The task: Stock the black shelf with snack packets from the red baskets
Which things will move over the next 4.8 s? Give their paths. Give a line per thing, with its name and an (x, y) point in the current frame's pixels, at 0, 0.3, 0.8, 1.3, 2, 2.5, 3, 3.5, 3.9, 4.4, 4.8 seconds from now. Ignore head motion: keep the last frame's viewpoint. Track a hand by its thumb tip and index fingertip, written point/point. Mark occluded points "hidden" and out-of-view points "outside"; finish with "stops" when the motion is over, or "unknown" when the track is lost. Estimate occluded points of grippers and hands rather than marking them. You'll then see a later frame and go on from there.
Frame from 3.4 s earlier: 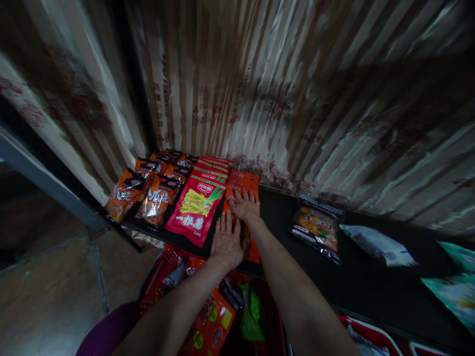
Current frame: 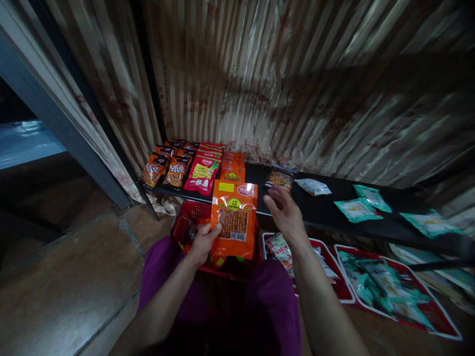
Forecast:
orange snack stick packet: (234, 221) (236, 220) (233, 231) (238, 239) (235, 245) (233, 242) (234, 238) (236, 230) (228, 213) stops
left hand: (223, 225)/(226, 226) (226, 226)/(228, 227) (217, 213)/(220, 213) (223, 217)/(225, 219) (226, 212)/(224, 209) (224, 211)/(224, 207) (220, 218)/(220, 217) (224, 231)/(225, 223) (217, 216)/(216, 209) (217, 216)/(217, 205) (218, 235)/(222, 205)
right hand: (264, 198)/(268, 187) (255, 220)/(252, 214) (249, 226)/(247, 221) (257, 224)/(255, 221) (254, 230)/(252, 227) (255, 223)/(251, 218) (255, 219)/(254, 215) (253, 210)/(255, 208) (249, 235)/(246, 226) (245, 240)/(245, 231) (246, 240)/(247, 231)

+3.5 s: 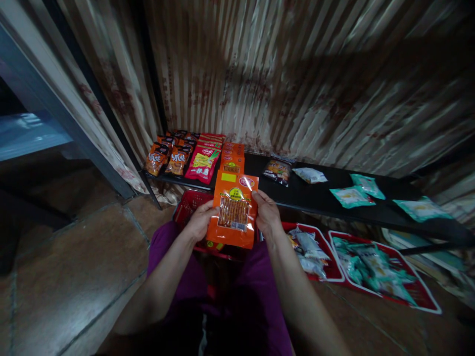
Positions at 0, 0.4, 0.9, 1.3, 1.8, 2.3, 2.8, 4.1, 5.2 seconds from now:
orange snack stick packet: (234, 211) (226, 195) (227, 193) (229, 193) (232, 196) (237, 197) (240, 207) (232, 212) (238, 199)
left hand: (223, 210)/(224, 204) (216, 197)/(216, 192) (216, 197)/(217, 188) (217, 213)/(221, 188) (224, 221)/(226, 190) (242, 232)/(244, 205) (221, 197)/(220, 193) (222, 203)/(223, 200) (220, 218)/(222, 213)
right hand: (250, 192)/(252, 191) (246, 212)/(243, 206) (242, 217)/(242, 210) (243, 217)/(244, 211) (245, 215)/(243, 198) (238, 207)/(239, 200) (250, 211)/(248, 210) (244, 214)/(242, 212) (254, 196)/(257, 193)

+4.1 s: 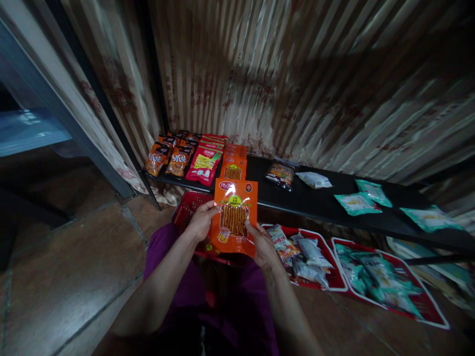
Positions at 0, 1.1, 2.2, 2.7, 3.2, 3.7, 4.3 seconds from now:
orange snack stick packet: (234, 218) (239, 203) (242, 204) (253, 212) (238, 170) (235, 172) (234, 174)
left hand: (224, 207)/(224, 204) (220, 223)/(223, 217) (228, 224)/(229, 216) (240, 227)/(243, 220) (228, 182)/(227, 174) (224, 184)/(224, 176) (232, 188)/(235, 180)
right hand: (246, 220)/(244, 217) (256, 201)/(260, 198) (250, 230)/(256, 211) (259, 235)/(266, 220) (244, 186)/(247, 175) (244, 185)/(243, 179) (245, 188)/(241, 181)

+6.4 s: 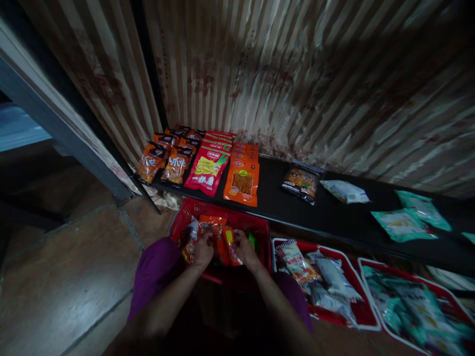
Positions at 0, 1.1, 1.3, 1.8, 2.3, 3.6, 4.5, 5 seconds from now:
orange snack stick packet: (216, 238) (248, 265) (247, 273) (248, 280) (246, 286) (243, 252) (259, 280) (250, 287)
left hand: (210, 246)/(214, 237) (230, 258)/(232, 250) (228, 256)/(228, 249) (226, 238)/(225, 235) (226, 240)/(224, 236) (229, 231)/(228, 227) (254, 265)/(262, 263) (237, 235)/(236, 232)
right hand: (231, 242)/(229, 233) (281, 247)/(278, 235) (270, 257)/(267, 248) (273, 259)/(267, 252) (275, 258)/(269, 252) (262, 290)/(259, 272) (264, 281)/(259, 264) (266, 288)/(262, 277)

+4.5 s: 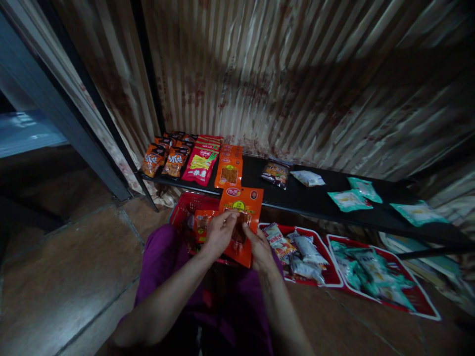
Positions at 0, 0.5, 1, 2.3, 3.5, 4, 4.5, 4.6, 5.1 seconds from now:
orange snack stick packet: (238, 223) (233, 228) (228, 226) (234, 217) (228, 203) (229, 218) (230, 204) (232, 193) (231, 176)
left hand: (235, 215)/(241, 215) (223, 196)/(223, 198) (219, 198)/(218, 199) (226, 228)/(227, 222) (222, 220)/(221, 214) (228, 230)/(226, 223) (227, 212)/(226, 208) (228, 201)/(228, 197) (224, 185)/(222, 174)
right hand: (242, 224)/(240, 219) (243, 228)/(241, 227) (242, 226)/(242, 225) (247, 210)/(247, 210) (236, 228)/(237, 217) (239, 235)/(238, 228) (238, 215)/(239, 213) (239, 204)/(240, 203) (237, 184)/(236, 185)

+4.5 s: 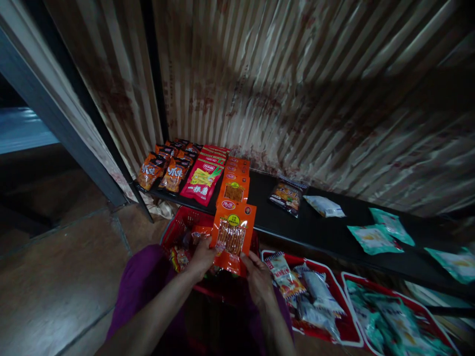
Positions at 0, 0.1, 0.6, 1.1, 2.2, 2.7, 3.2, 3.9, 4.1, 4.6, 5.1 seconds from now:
orange snack stick packet: (232, 236) (235, 223) (235, 198) (236, 198) (235, 203) (235, 204) (235, 202) (235, 202) (235, 201) (234, 198) (234, 197)
left hand: (227, 248)/(227, 242) (230, 233)/(230, 227) (227, 208)/(225, 195) (233, 208)/(234, 198) (239, 214)/(236, 199) (238, 214)/(236, 199) (239, 213)/(236, 198) (236, 215)/(235, 199) (235, 214)/(236, 198) (235, 211)/(234, 195) (233, 211)/(234, 194)
right hand: (241, 254)/(241, 249) (243, 238)/(244, 235) (241, 209)/(240, 209) (241, 209)/(240, 210) (234, 179)/(236, 173) (231, 173)/(234, 169) (231, 170)/(234, 171) (229, 171)/(233, 172) (230, 170)/(233, 171) (230, 168)/(234, 169) (234, 163)/(239, 160)

